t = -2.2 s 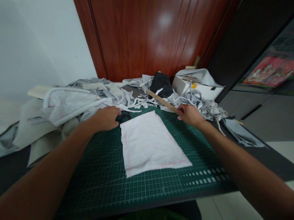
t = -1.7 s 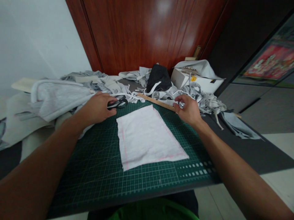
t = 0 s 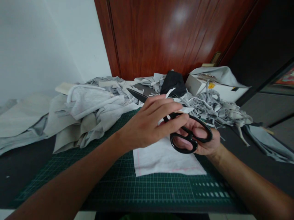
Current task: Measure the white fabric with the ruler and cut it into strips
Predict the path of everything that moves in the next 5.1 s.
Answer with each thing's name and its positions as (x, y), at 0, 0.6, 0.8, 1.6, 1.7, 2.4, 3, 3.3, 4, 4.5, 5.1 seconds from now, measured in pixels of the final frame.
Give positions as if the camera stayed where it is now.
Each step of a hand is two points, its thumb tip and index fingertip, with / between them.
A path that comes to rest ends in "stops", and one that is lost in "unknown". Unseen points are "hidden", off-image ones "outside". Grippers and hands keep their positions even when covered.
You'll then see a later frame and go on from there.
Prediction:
black scissors: (177, 124) (164, 125) (163, 128) (189, 113) (194, 114) (196, 120) (194, 119) (192, 122) (194, 120) (179, 124) (176, 127)
white fabric with pink lines: (162, 158) (162, 158) (162, 158) (162, 158) (162, 158) (162, 158) (149, 152) (149, 155) (141, 139) (135, 125) (143, 128)
left hand: (171, 126)/(189, 124) (159, 119)/(158, 121) (161, 124)/(159, 125) (149, 126)/(153, 125) (150, 125)/(150, 126) (147, 122)/(140, 113) (146, 121)/(146, 116) (147, 122)/(151, 118) unknown
right hand: (198, 133)/(178, 124) (169, 129)/(165, 124) (162, 134)/(162, 123) (194, 131)/(184, 117) (203, 126)/(189, 121) (197, 129)/(192, 125) (192, 118)/(187, 116) (188, 125)/(189, 123) (186, 123)/(189, 128) (172, 133)/(175, 133) (167, 137)/(172, 137)

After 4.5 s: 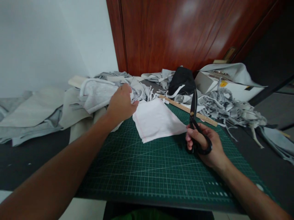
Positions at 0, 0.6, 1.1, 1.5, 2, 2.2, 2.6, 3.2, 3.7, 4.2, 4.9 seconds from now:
black scissors: (193, 121) (190, 124) (196, 111) (209, 109) (204, 111) (208, 113) (206, 113) (200, 106) (208, 106) (208, 106) (203, 103)
white fabric with pink lines: (156, 120) (162, 121) (161, 122) (165, 67) (158, 80) (144, 48) (155, 69) (170, 112) (176, 115) (177, 114) (178, 117)
pale grey-white fabric piece: hidden hidden hidden (160, 106) (155, 107) (132, 83) (98, 80) stops
left hand: (138, 105)/(132, 95) (149, 116)/(149, 119) (147, 113)/(148, 112) (156, 81)/(156, 74) (149, 74)/(145, 68) (128, 45)/(117, 34) (142, 70)/(138, 62) (181, 116)/(174, 110) (189, 120)/(185, 109) (187, 119)/(185, 110) (182, 115)/(181, 107)
right hand: (187, 130)/(188, 130) (182, 134)/(185, 134) (187, 115)/(190, 117) (197, 113)/(200, 115) (192, 112)/(196, 117) (195, 113)/(200, 118) (193, 113)/(195, 117) (189, 106)/(189, 110) (192, 107)/(200, 108) (192, 107)/(201, 107) (186, 112)/(198, 107)

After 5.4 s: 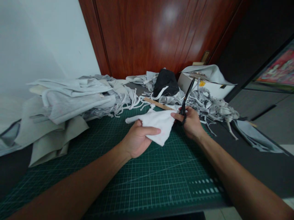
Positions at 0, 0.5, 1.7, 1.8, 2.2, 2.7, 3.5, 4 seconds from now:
black scissors: (184, 105) (179, 107) (157, 117) (154, 117) stops
white fabric with pink lines: (156, 123) (143, 104) (131, 80) (133, 81) (132, 82) (129, 81) (127, 83) (125, 81)
left hand: (164, 130)/(166, 114) (144, 106)/(136, 84) (154, 90)/(141, 84) (154, 91)/(140, 90) (153, 90)/(138, 94) (152, 89)/(140, 89) (154, 92)/(142, 95) (154, 92)/(139, 92)
right hand: (170, 113)/(180, 109) (175, 109)/(174, 115) (152, 135)/(151, 126) (150, 133)/(149, 126) (149, 132)/(149, 124) (147, 133)/(148, 126) stops

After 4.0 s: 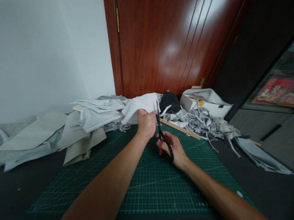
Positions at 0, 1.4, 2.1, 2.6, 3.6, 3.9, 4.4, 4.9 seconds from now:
left hand: (160, 111)/(150, 111) (162, 112)/(156, 114) (156, 107)/(149, 107) (160, 110)/(152, 107) (161, 113)/(154, 111) (161, 113)/(155, 112) (160, 113)/(156, 106) (161, 112)/(155, 102)
right hand: (154, 143)/(157, 138) (155, 143)/(159, 140) (156, 145)/(160, 140) stops

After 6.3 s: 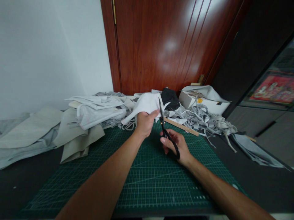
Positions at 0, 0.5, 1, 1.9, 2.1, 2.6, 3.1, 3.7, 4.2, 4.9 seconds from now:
left hand: (161, 109)/(157, 100) (162, 110)/(158, 102) (162, 109)/(158, 102) (161, 110)/(159, 105) (162, 111)/(160, 109) (163, 113)/(162, 112) unknown

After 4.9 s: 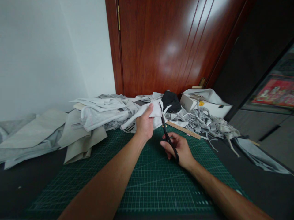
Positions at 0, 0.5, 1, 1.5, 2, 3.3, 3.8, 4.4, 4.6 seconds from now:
white fabric with pink lines: (145, 110) (145, 109) (143, 109) (141, 110) (144, 109) (150, 110) (153, 111) stops
left hand: (155, 104)/(152, 103) (157, 109)/(152, 103) (155, 110)/(149, 102) (152, 109)/(149, 100) (156, 112)/(148, 98) (164, 114)/(156, 102) (167, 115)/(160, 103) (169, 117)/(166, 113) (169, 116)/(167, 116)

